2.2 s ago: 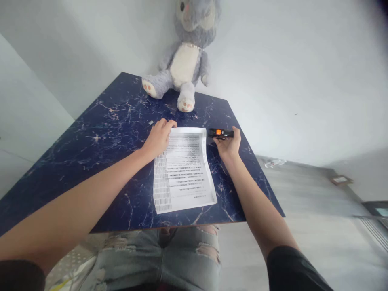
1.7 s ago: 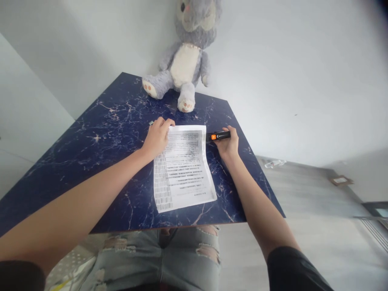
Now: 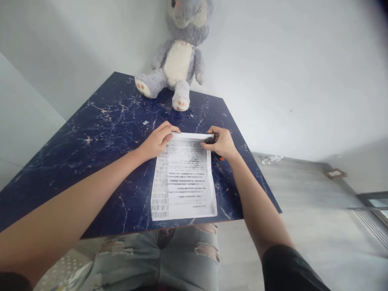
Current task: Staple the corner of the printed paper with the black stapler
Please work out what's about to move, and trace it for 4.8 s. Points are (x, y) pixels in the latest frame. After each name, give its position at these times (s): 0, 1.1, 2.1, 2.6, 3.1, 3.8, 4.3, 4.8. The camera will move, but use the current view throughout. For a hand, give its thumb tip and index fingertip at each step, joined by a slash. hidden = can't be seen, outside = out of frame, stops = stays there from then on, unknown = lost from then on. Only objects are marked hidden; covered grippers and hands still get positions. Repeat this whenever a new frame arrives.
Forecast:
printed paper: (184, 175) (183, 169) (172, 165) (168, 158) stops
black stapler with orange button: (214, 144) (187, 156) (183, 150) (181, 149) (185, 135) (184, 148) (182, 149) (186, 149)
left hand: (172, 134)/(180, 134) (171, 141)/(174, 138) (162, 117)/(172, 132) (160, 115)/(170, 127) (172, 130)/(175, 131) (161, 123)/(161, 116) (184, 146)/(181, 129) (148, 124)/(151, 120)
right hand: (201, 144)/(206, 139) (190, 170)/(185, 155) (197, 156)/(193, 152) (182, 157)/(177, 147) (196, 139)/(184, 134) (184, 155)/(184, 148) (182, 145)/(177, 139) (207, 133)/(210, 130)

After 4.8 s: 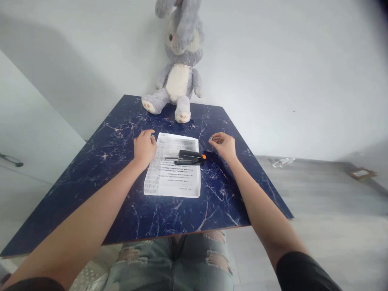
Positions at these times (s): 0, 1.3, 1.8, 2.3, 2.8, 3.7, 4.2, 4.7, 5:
left hand: (155, 138)/(157, 134) (184, 157)/(182, 159) (183, 158)/(182, 156) (184, 159)/(182, 158) (177, 145)/(179, 144) (184, 157)/(184, 155) (183, 158)/(185, 155) (185, 170)/(189, 153) (180, 169)/(185, 150)
right hand: (209, 141)/(211, 139) (194, 162)/(198, 158) (196, 161)/(198, 157) (196, 161)/(198, 157) (196, 160)/(198, 156) (196, 160)/(196, 155) (196, 160)/(197, 155) (195, 167)/(193, 161) (186, 172)/(185, 165)

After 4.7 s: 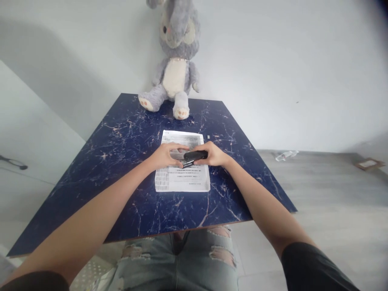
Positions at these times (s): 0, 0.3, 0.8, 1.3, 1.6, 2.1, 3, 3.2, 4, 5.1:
printed paper: (182, 164) (182, 164) (205, 171) (195, 169) (156, 168) (169, 176) (180, 178) (184, 178) (180, 171) (177, 171)
black stapler with orange button: (195, 157) (186, 159) (214, 170) (203, 171) (203, 171) (203, 171) (203, 171) (192, 180) (217, 138) (213, 138)
left hand: (184, 167)/(188, 150) (179, 166)/(184, 147) (145, 122)/(148, 133) (103, 120)/(106, 138) (73, 120)/(89, 141) (131, 123)/(125, 142) (175, 145)/(173, 147) (172, 146)/(174, 141) (166, 138)/(167, 136) (167, 137)/(168, 135)
right hand: (195, 164)/(193, 158) (186, 169)/(185, 162) (222, 170)/(211, 162) (187, 146)/(189, 136) (148, 145)/(152, 133) (163, 152)/(167, 138) (195, 161)/(193, 161) (193, 193)/(182, 183) (214, 140)/(208, 133) (207, 145)/(204, 141)

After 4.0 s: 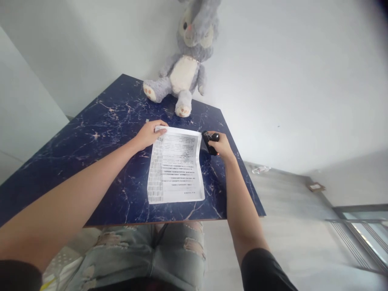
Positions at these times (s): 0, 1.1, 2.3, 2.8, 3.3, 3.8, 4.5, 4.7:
black stapler with orange button: (210, 142) (207, 141) (204, 142) (207, 138) (177, 155) (180, 148) (180, 150) (180, 146)
left hand: (167, 131)/(168, 129) (167, 130)/(168, 128) (171, 134)/(171, 131) (169, 133)/(171, 129) (170, 142)/(178, 143) (168, 138)/(175, 140) (170, 123)/(172, 133) (162, 115)/(167, 122)
right hand: (210, 143)/(206, 135) (204, 146)/(202, 142) (197, 146)/(200, 144) (203, 143)/(208, 130) (171, 158)/(174, 159) (182, 158)/(181, 152) (184, 163)/(177, 149) (183, 153)/(175, 141)

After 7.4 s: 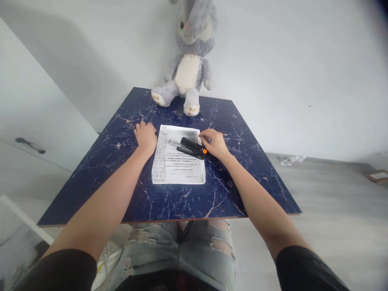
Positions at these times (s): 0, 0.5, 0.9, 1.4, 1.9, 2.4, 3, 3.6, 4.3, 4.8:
printed paper: (178, 156) (178, 156) (178, 156) (178, 156) (178, 156) (178, 156) (178, 156) (178, 156) (206, 166) (162, 161)
black stapler with orange button: (192, 148) (192, 148) (192, 148) (192, 148) (192, 148) (190, 147) (191, 144) (192, 154) (216, 161) (216, 161)
left hand: (154, 128)/(157, 129) (178, 132)/(177, 129) (180, 140)/(180, 137) (180, 147)/(178, 143) (181, 147)/(179, 144) (174, 147)/(177, 143) (181, 147)/(183, 138) (170, 131)/(173, 131) (168, 128)/(168, 131) (125, 118)/(128, 122)
right hand: (203, 138)/(198, 139) (202, 136)/(197, 138) (200, 137)/(194, 140) (198, 139)/(194, 143) (198, 139)/(194, 143) (194, 150)/(191, 142) (191, 149)/(188, 141) (195, 158)/(197, 153) (205, 139)/(208, 134) (159, 136)/(162, 127)

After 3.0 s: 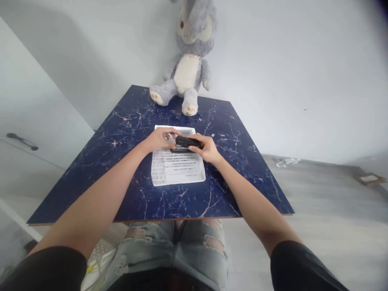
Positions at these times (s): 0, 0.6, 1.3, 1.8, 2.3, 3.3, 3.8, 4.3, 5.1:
printed paper: (177, 158) (177, 158) (203, 166) (160, 160) (172, 172) (181, 165) (183, 168) (183, 176) (182, 186)
black stapler with orange button: (188, 144) (189, 153) (213, 161) (213, 161) (213, 161) (215, 138) (215, 138) (222, 134) (214, 133)
left hand: (178, 146)/(181, 137) (168, 130)/(170, 130) (165, 126)/(166, 129) (122, 115)/(125, 119) (171, 132)/(175, 132) (170, 127)/(173, 130) (173, 128)/(176, 130) (180, 134)/(181, 136) (189, 144)/(190, 147)
right hand: (188, 148)/(185, 140) (192, 158)/(194, 153) (203, 139)/(205, 134) (157, 135)/(159, 126) (172, 142)/(169, 133) (211, 134)/(210, 128) (222, 127)/(222, 131) (233, 123)/(229, 125) (214, 123)/(214, 121)

